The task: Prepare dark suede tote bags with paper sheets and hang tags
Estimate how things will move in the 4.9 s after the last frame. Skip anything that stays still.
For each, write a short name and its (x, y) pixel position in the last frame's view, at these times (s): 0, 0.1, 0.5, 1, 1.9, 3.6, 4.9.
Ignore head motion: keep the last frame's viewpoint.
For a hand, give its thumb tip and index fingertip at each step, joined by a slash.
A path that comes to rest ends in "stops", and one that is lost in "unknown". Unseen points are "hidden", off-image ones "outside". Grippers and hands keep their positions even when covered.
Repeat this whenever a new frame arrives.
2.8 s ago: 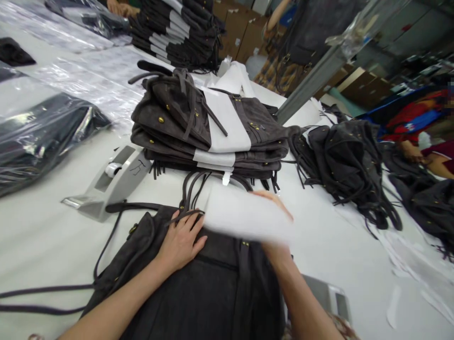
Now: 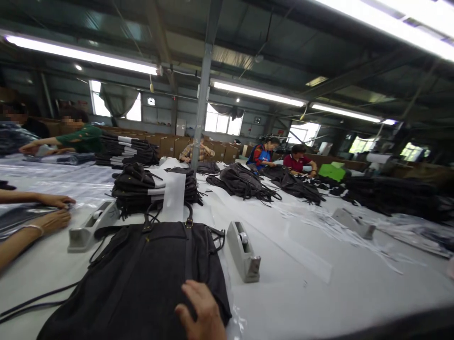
dark suede tote bag: (145, 281) (156, 277) (162, 260) (159, 259) (161, 262) (173, 262) hidden
right hand: (179, 304)/(182, 286) (219, 270)/(215, 262) (219, 261)/(213, 256) (189, 245)/(189, 226) (203, 243)/(203, 251) (200, 275)/(196, 265) unknown

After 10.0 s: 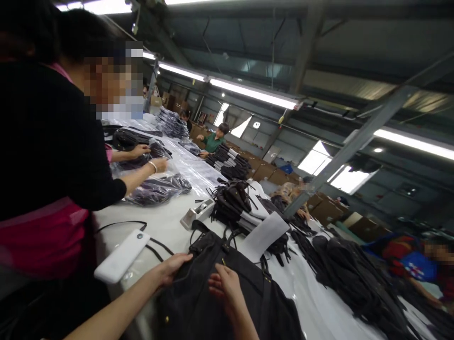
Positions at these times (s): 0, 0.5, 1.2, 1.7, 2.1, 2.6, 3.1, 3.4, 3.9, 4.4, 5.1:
dark suede tote bag: (227, 297) (213, 277) (211, 280) (209, 280) (207, 275) (204, 277) (203, 280) (214, 283) (215, 306) (211, 316) (206, 332)
left hand: (197, 255)/(199, 258) (203, 249)/(201, 255) (194, 240)/(196, 240) (202, 237)/(206, 235) (177, 257)/(173, 265) (174, 266)/(176, 259) (190, 237)/(190, 250) (204, 272)/(201, 242) (174, 268)/(183, 259) (201, 255)/(212, 244) (197, 245)/(189, 239)

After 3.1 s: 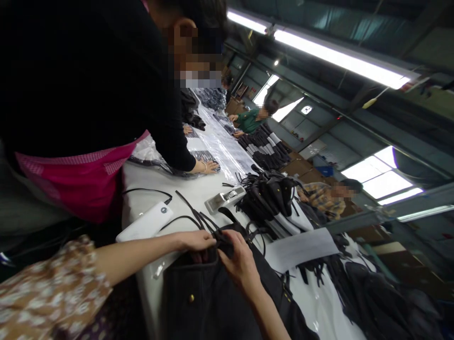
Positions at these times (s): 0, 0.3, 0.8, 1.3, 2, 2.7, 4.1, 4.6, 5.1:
dark suede tote bag: (231, 297) (245, 307) (233, 317) (226, 322) (218, 334) (224, 329) (231, 321) (207, 315) outside
left hand: (221, 236)/(216, 247) (238, 297)/(235, 247) (195, 261)/(205, 252) (225, 251)/(238, 243) (222, 239)/(212, 227) (225, 243)/(215, 240) (240, 234)/(233, 236) (242, 234)/(232, 232) unknown
right hand: (223, 251)/(221, 239) (235, 272)/(232, 260) (216, 278)/(223, 260) outside/(277, 328) outside outside outside unknown

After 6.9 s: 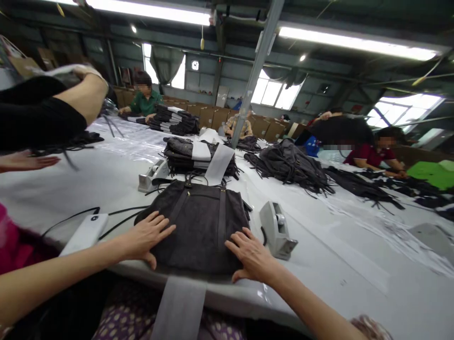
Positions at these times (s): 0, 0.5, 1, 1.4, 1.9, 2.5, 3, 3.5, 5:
dark suede tote bag: (195, 227) (196, 220) (196, 220) (197, 218) (194, 218) (194, 217) (199, 216) (196, 217) (195, 213)
left hand: (154, 264)/(174, 225) (161, 237)/(159, 224) (168, 221)/(165, 219) (166, 221)/(165, 218) (181, 226)/(180, 230) (178, 227)/(178, 232) (162, 223)/(157, 220) (147, 233)/(161, 227) (149, 237)/(165, 233)
right hand: (233, 279)/(228, 245) (237, 250)/(236, 238) (229, 238)/(230, 224) (208, 231)/(212, 228) (234, 246)/(240, 238) (224, 235)/(230, 232) (223, 231)/(224, 232) (231, 243)/(221, 234) (223, 244)/(231, 244)

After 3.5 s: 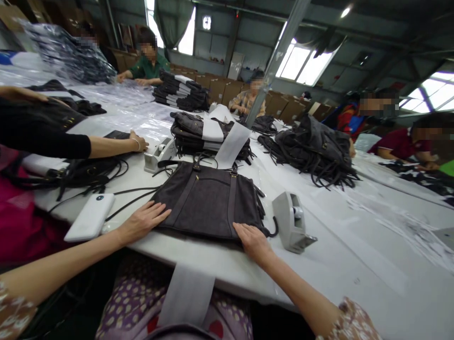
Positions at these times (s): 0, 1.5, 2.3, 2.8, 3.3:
dark suede tote bag: (207, 202) (206, 198) (214, 202) (204, 182) (206, 169)
left hand: (156, 217)/(171, 211) (159, 221)/(175, 218) (153, 203)/(156, 204) (151, 205)/(162, 204) (217, 121)/(221, 120)
right hand: (244, 233)/(234, 222) (238, 235)/(245, 235) (205, 221)/(196, 211) (159, 221)/(150, 202) unknown

